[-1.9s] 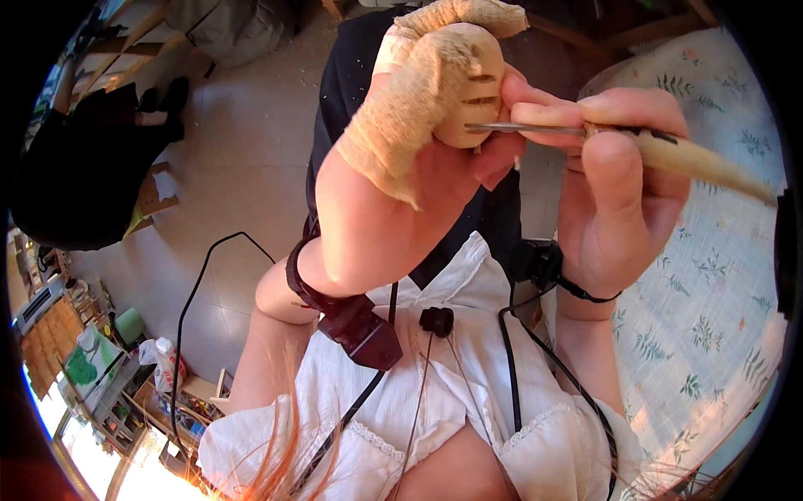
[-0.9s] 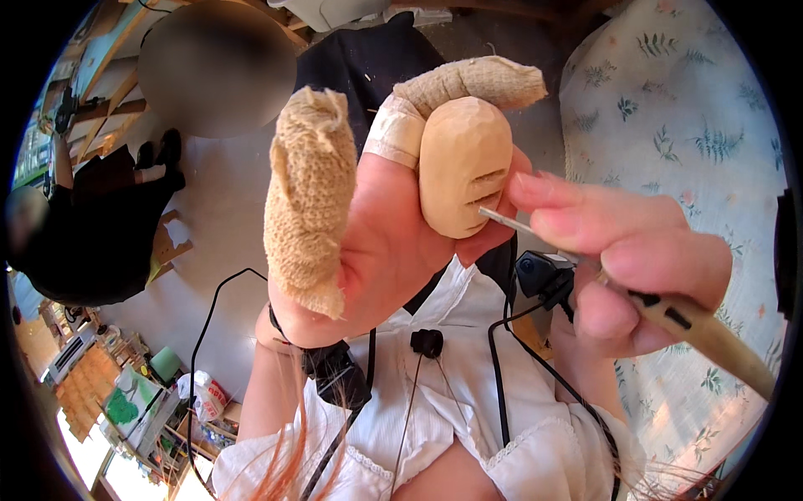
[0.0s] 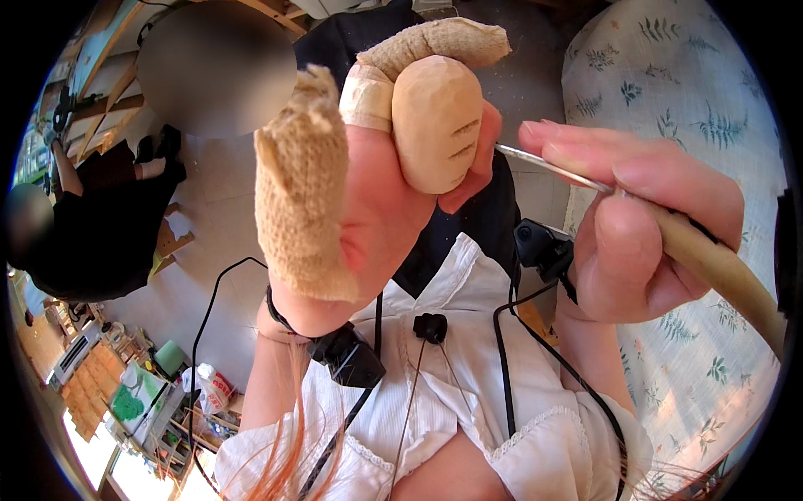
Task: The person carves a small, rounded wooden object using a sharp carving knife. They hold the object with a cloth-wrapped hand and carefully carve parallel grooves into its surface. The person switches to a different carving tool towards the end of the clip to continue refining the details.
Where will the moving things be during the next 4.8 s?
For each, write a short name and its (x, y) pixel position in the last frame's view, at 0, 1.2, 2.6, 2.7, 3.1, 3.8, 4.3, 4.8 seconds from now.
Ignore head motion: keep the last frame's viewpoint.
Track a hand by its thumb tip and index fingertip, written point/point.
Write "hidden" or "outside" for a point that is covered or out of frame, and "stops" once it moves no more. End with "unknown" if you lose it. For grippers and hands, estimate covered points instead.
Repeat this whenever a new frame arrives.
small oval wooden carving with three grooves: (437, 124) (401, 123) (409, 122) (396, 115) (390, 110) (395, 119) (410, 114) (413, 117)
thin gouge with long pale wooden handle: (678, 238) (647, 191) (634, 179) (619, 179) (615, 150) (646, 134) (643, 144) (629, 177)
left hand: (227, 188)/(482, 40) (262, 171)/(436, 44) (319, 103)/(422, 48) (329, 100)/(409, 46) (299, 100)/(411, 43) (295, 91)/(430, 14) (340, 102)/(434, 48) (306, 118)/(423, 45)
right hand: (613, 210)/(628, 150) (551, 163)/(560, 110) (539, 163)/(550, 109) (527, 160)/(540, 111) (528, 138)/(524, 91) (562, 125)/(541, 92) (576, 135)/(551, 100) (571, 171)/(556, 122)

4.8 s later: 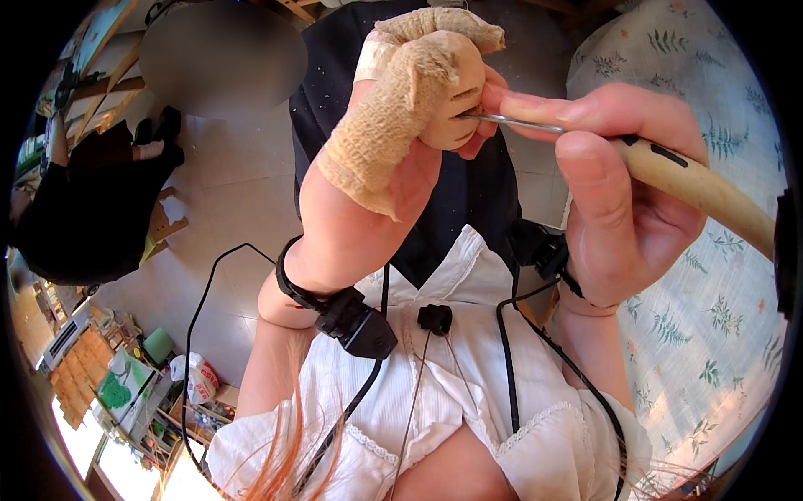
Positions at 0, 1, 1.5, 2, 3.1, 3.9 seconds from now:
small oval wooden carving with three grooves: (454, 94) (455, 97) (452, 92) (436, 96) (600, 141) (467, 439)
thin gouge with long pale wooden handle: (659, 165) (672, 149) (665, 123) (709, 180) hidden hidden
left hand: (348, 81)/(467, 29) (350, 85)/(484, 29) (351, 84)/(474, 28) (358, 55)/(486, 45) (422, 174)/outside (205, 410)/(290, 171)
right hand: (611, 155)/(594, 112) (643, 137)/(603, 82) (619, 107)/(579, 74) (684, 168)/(622, 94) (617, 194)/(697, 210) (498, 444)/(687, 429)

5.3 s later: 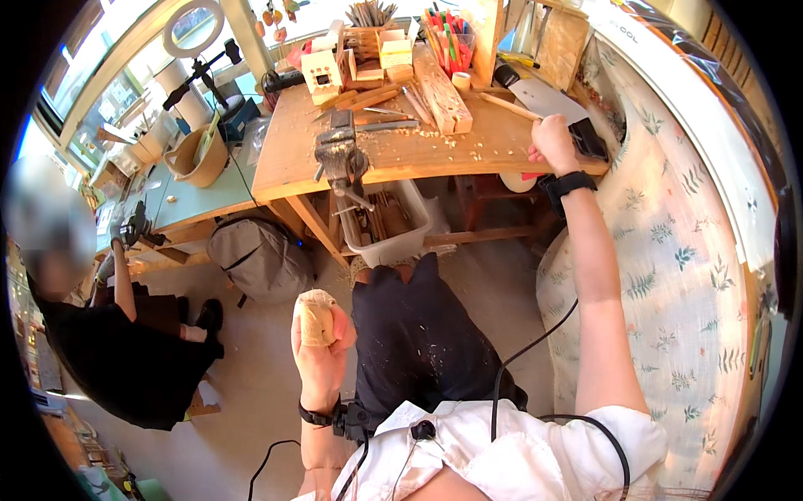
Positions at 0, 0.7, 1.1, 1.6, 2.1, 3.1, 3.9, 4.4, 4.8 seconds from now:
small oval wooden carving with three grooves: (329, 323) (419, 221) (416, 226) (287, 278) (263, 288) (357, 202) (359, 246) (392, 247) (391, 272)
carving knife with thick brown handle: hidden hidden hidden hidden hidden hidden hidden (488, 187) (498, 238)
left hand: (309, 306)/(330, 299) (422, 213)/(430, 204) (411, 214)/(428, 217) (278, 259)/(295, 246) (282, 292)/(267, 261) (376, 205)/(376, 184) (370, 242)/(376, 232) (400, 244)/(405, 227) (432, 312)/(408, 229)
right hand: (536, 121)/(544, 131) (510, 131)/(532, 113) (508, 131)/(528, 114) (481, 107)/(493, 85) (336, 80)/(338, 79) (391, 57)/(393, 41) (415, 96)/(425, 86) (506, 168)/(477, 138) (531, 236)/(491, 197)

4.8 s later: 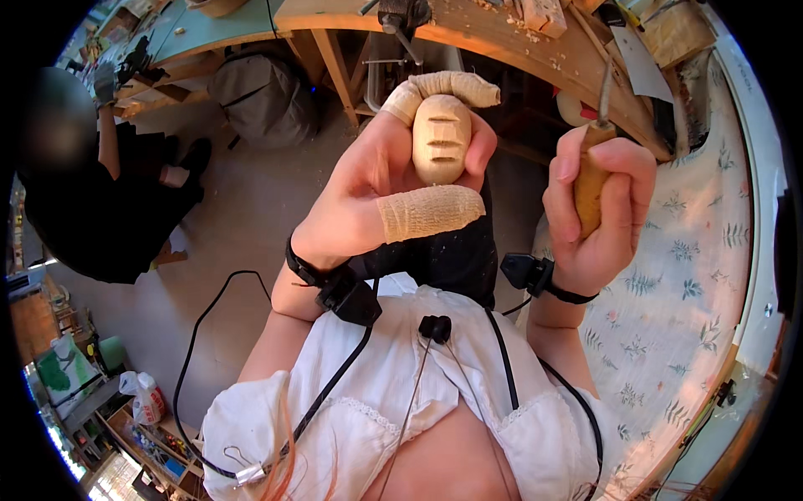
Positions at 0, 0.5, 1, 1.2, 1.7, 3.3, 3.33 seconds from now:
small oval wooden carving with three grooves: (442, 139) (452, 138) (440, 130) (442, 132) (439, 134) (478, 136) (478, 136)
carving knife with thick brown handle: (593, 163) (594, 193) (546, 206) (553, 203) (556, 212) (568, 193) (568, 195)
left hand: (482, 216)/(482, 94) (482, 243)/(486, 82) (478, 201)/(466, 71) (480, 193)/(470, 78) (483, 192)/(475, 86) (518, 192)/(520, 122) (518, 192)/(521, 121)
right hand: (634, 186)/(604, 112) (580, 245)/(582, 127) (552, 231)/(562, 175) (563, 232)/(566, 171) (569, 239)/(570, 179) (598, 232)/(595, 197) (597, 233)/(596, 200)

